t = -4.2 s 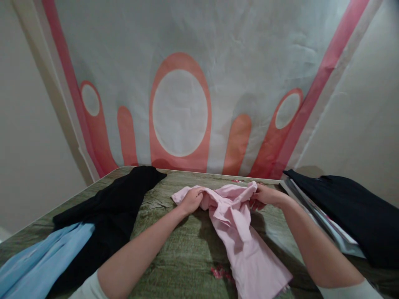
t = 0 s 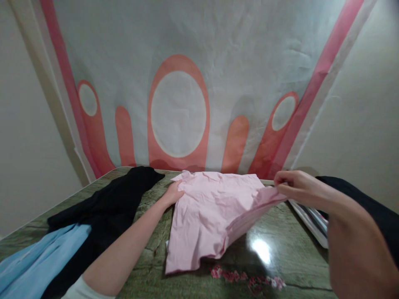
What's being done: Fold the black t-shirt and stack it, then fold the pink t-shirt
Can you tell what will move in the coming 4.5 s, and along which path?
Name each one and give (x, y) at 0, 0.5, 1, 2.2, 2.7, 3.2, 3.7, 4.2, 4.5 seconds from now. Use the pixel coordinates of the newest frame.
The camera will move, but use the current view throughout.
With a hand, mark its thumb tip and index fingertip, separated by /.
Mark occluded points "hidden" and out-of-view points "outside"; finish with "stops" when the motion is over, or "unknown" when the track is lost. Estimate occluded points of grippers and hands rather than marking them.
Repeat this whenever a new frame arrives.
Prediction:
pink t-shirt: (212, 209) (219, 224) (213, 239) (210, 249) (210, 249) (210, 249) (212, 237) stops
left hand: (184, 193)/(186, 181) (184, 189)/(184, 181) (179, 193)/(181, 188) (188, 200)/(186, 199) (185, 197)/(192, 194) (183, 198)/(179, 200) (178, 179)/(178, 179) (198, 200)/(201, 191) (199, 201)/(197, 189)
right hand: (277, 191)/(278, 196) (258, 204)/(254, 199) (247, 240)/(246, 235) (242, 221)/(240, 222) (242, 211)/(245, 212) (246, 215)/(244, 215) (254, 187)/(254, 187) (240, 196)/(237, 187) (238, 197)/(238, 189)

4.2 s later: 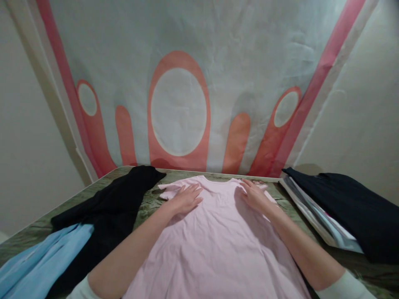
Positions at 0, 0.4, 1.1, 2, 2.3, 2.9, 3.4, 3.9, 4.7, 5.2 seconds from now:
pink t-shirt: (217, 238) (217, 236) (221, 231) (217, 232) (221, 233) (213, 229) (214, 228) (214, 227) (211, 226) (218, 226)
left hand: (200, 199)/(202, 190) (201, 200)/(199, 188) (212, 202)/(213, 191) (227, 197)/(224, 186) (216, 191)/(214, 183) (185, 178)/(183, 178) (184, 176)/(185, 175) (183, 175)/(186, 174) (183, 176)/(186, 177) (192, 186)/(195, 184)
right hand: (242, 194)/(239, 185) (240, 195)/(240, 187) (263, 187)/(264, 185) (252, 188)/(251, 187) (257, 189)/(255, 188) (239, 180)/(238, 182) (238, 179)/(239, 180) (240, 179)/(241, 180) (233, 220)/(228, 203) (250, 215)/(243, 200)

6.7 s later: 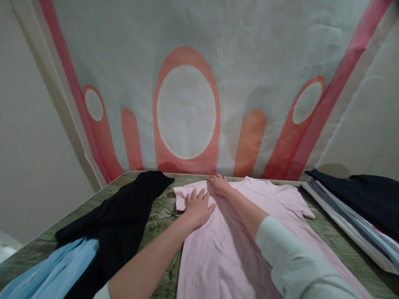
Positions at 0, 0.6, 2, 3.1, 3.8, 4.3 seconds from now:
left hand: (214, 204)/(209, 194) (188, 190)/(186, 190) (219, 208)/(215, 194) (218, 207)/(213, 193) unknown
right hand: (211, 183)/(207, 180) (216, 178)/(216, 179) (240, 191)/(242, 182) (256, 183)/(260, 177) (261, 200)/(263, 190) (282, 201)/(286, 193)

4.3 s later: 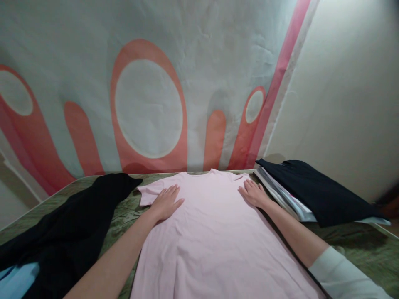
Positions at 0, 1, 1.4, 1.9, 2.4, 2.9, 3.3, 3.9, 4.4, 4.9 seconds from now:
pink t-shirt: (206, 231) (205, 235) (206, 234) (208, 236) (216, 223) (212, 221) (207, 231) stops
left hand: (183, 200)/(180, 189) (182, 200)/(181, 189) (183, 197)/(182, 187) (196, 227)/(194, 209) (198, 214)/(196, 199) (172, 209)/(170, 197) (167, 242)/(168, 220) (147, 268)/(153, 237) (190, 252)/(195, 227) (178, 273)/(188, 241)
right hand: (239, 188)/(242, 181) (226, 213)/(223, 198) (233, 205)/(231, 192) (221, 246)/(214, 220) (246, 209)/(244, 195) (245, 206)/(243, 194) (235, 221)/(230, 204) (225, 238)/(218, 216) (217, 267)/(207, 235) (235, 221)/(229, 206)

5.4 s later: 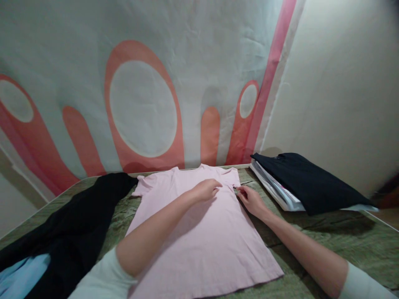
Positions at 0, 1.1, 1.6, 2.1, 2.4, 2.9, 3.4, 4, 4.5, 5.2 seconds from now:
pink t-shirt: (195, 226) (190, 218) (191, 217) (190, 218) stops
left hand: (218, 191)/(223, 189) (231, 175)/(229, 177) (230, 175)/(229, 177) (230, 172)/(228, 175) (229, 172)/(227, 174) (226, 170)/(225, 173) (225, 169)/(223, 172) (226, 170)/(224, 173) (225, 170)/(223, 173) (220, 167)/(219, 170)
right hand: (239, 193)/(236, 191) (235, 197)/(237, 200) (236, 195)/(236, 198) (237, 195)/(238, 200) (238, 195)/(238, 199) (237, 201)/(241, 206) (236, 200)/(238, 201) (237, 202)/(237, 208) (236, 201)/(237, 204) (239, 199)/(241, 200)

